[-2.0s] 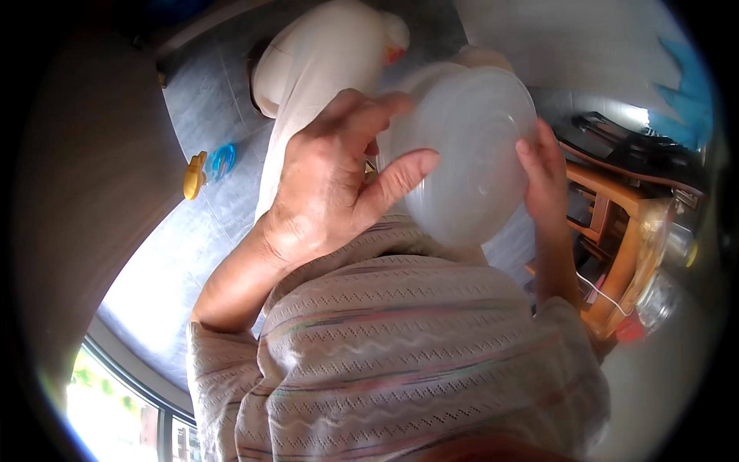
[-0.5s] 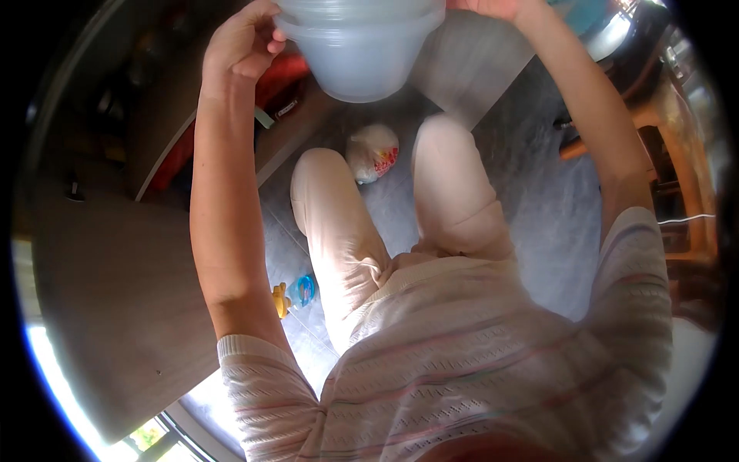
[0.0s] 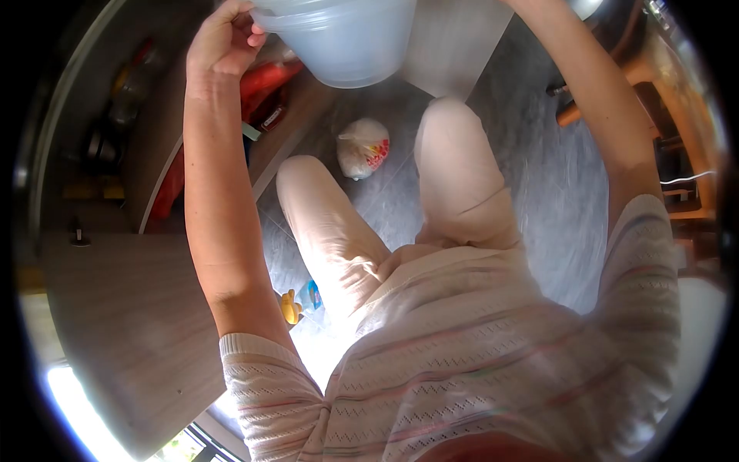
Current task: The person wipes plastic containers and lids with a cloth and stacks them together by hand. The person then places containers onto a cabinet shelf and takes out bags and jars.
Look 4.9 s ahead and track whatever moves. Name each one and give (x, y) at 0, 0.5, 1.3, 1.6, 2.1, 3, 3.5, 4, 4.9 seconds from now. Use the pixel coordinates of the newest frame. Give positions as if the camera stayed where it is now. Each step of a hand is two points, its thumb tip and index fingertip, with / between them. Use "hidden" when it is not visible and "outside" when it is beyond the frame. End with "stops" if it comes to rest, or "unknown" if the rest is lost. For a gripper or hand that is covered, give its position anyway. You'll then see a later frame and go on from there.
stack of translucent plastic bowls: (333, 17) (362, 18) (442, 94) (461, 109) (475, 123) (312, 51) hidden hidden hidden
stack of clear plastic tubs: (339, 68) (367, 64) (390, 126) (405, 143) (419, 151) (396, 183) (392, 185) (392, 185) (400, 171)

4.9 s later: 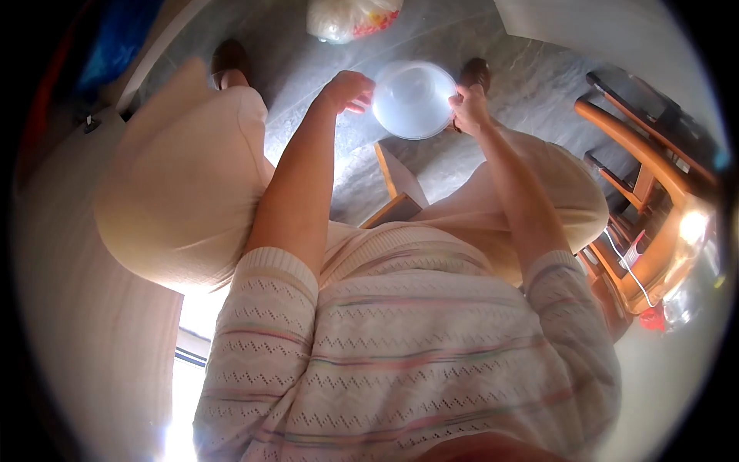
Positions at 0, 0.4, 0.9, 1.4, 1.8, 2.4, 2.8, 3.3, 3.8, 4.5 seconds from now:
stack of clear plastic tubs: (413, 99) (412, 100) (412, 103) (428, 51) (428, 51) (428, 51) (428, 51) (428, 51) (428, 51) (434, 41)
clear plastic tub: hidden (418, 97) (428, 108) (435, 108) (437, 107) (477, 83) (493, 76) (502, 82) (495, 93) (491, 63)
left hand: (376, 85)/(375, 87) (379, 85)/(377, 85) (390, 87)/(390, 83) (400, 86)/(400, 83) (409, 80)/(408, 71) (437, 37)/(442, 46) (475, 43)/(474, 50) (488, 69)/(476, 49) (501, 86)/(475, 74) (412, 53)/(410, 62)
right hand: (452, 97)/(454, 88) (460, 92)/(456, 74) (468, 95)/(459, 79) (477, 90)/(473, 81) (472, 88)/(471, 84) (520, 84)/(521, 77) (523, 80)/(531, 74) (526, 76)/(536, 81) (514, 93)/(518, 103) (504, 86)/(505, 91)

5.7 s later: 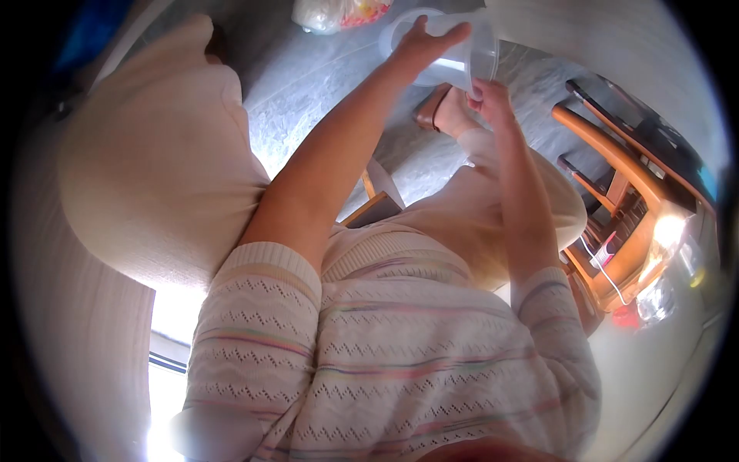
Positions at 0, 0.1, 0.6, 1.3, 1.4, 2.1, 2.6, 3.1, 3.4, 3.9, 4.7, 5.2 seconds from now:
stack of clear plastic tubs: (406, 40) (406, 40) (406, 40) (406, 40) (406, 40) (406, 40) (406, 40) (406, 40) (406, 40) (406, 40) (430, 47) (434, 52)
clear plastic tub: (462, 53) (469, 55) (494, 58) (526, 77) (558, 83) (525, 73) (496, 51) (528, 80) (524, 74) (519, 73) hidden hidden
left hand: (463, 35)/(420, 22) (478, 50)/(430, 20) (460, 51)/(451, 23) (455, 22)/(454, 23) (449, 17)/(443, 13) (473, 27)/(476, 5) (447, 16)/outside (510, 19)/(500, 24) (508, 2)/(492, 4) (502, 2)/(486, 5) (396, 43)/(387, 26) (415, 37)/(414, 34)
right hand: (474, 77)/(474, 81) (477, 77)/(477, 82) (531, 61)/(529, 64) (588, 89)/(581, 74) (609, 101)/(601, 88) (567, 86)/(560, 81) (560, 74)/(550, 69) (560, 75)/(553, 78) (552, 70)/(550, 76) (544, 70)/(544, 79) (462, 61)/(470, 60) (466, 69)/(464, 72)

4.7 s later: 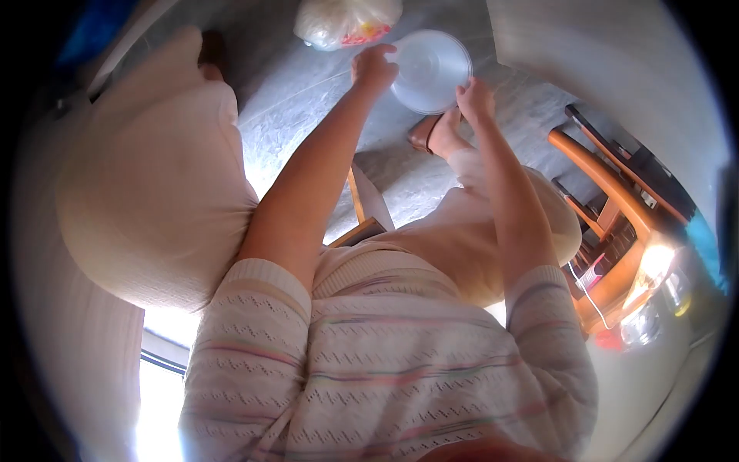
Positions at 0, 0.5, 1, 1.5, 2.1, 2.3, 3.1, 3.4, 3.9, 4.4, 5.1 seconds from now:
stack of clear plastic tubs: (428, 72) (432, 78) (442, 92) (464, 97) (528, 108) (511, 135) (529, 160) (513, 138) (511, 152) (500, 147) (458, 108)
left hand: (395, 65)/(388, 46) (414, 62)/(414, 58) (451, 62)/(463, 53) (484, 38)/(494, 32) outside (501, 52)/(497, 40) (535, 96)/(528, 74) (501, 51)/(505, 45) (489, 55)/(501, 60) (495, 50)/(508, 63) outside/(473, 37)
right hand: (461, 86)/(469, 84) (464, 94)/(462, 97) (486, 104)/(485, 109) (509, 91)/(502, 91) (558, 144)/(548, 135) (535, 142)/(528, 133) (549, 142)/(545, 128) (562, 141)/(561, 123) (566, 145)/(570, 129) (568, 135)/(570, 130) (598, 195)/(596, 184)

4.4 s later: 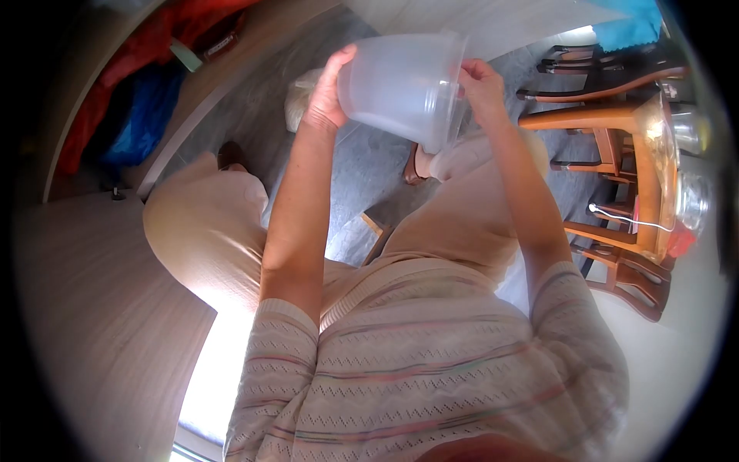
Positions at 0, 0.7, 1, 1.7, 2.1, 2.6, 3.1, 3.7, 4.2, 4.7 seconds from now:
stack of clear plastic tubs: (398, 89) (364, 84) (408, 89) (432, 95) (398, 80) (404, 79) (384, 81) (376, 125) (384, 147) (352, 149)
clear plastic tub: hidden (462, 90) (434, 88) hidden hidden (418, 82) (432, 82) (474, 112) (433, 133) (392, 136)
left hand: (350, 46)/(372, 52) (317, 52)/(357, 55) (359, 51)/(385, 56) (381, 56)/(402, 62) (341, 56)/(371, 56) (330, 56)/(364, 50) (320, 61)/(354, 58) (332, 105)/(360, 109) (356, 119)/(367, 127) (333, 114)/(328, 122)
right hand: (452, 68)/(454, 67) (489, 76)/(487, 75) (456, 72)/(462, 69) (425, 105)/(424, 92) (421, 90)/(418, 79) (455, 54)/(457, 45) (474, 53)/(467, 48) (499, 96)/(492, 93) (438, 140)/(435, 143) (422, 135)/(420, 140)

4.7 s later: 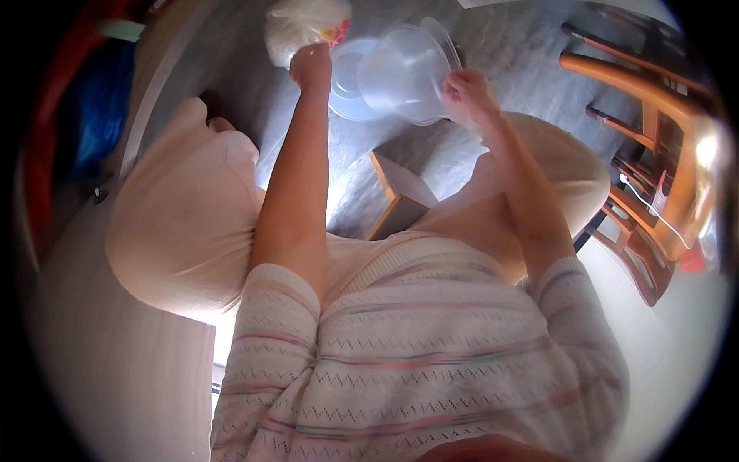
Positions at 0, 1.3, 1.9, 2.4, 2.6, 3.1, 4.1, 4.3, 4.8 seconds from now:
stack of clear plastic tubs: (358, 81) (358, 81) (365, 75) (372, 69) (366, 74) (366, 71) (379, 75) (382, 85) (392, 93)
clear plastic tub: (409, 74) hidden hidden (306, 15) (358, 30) (364, 66) hidden hidden hidden

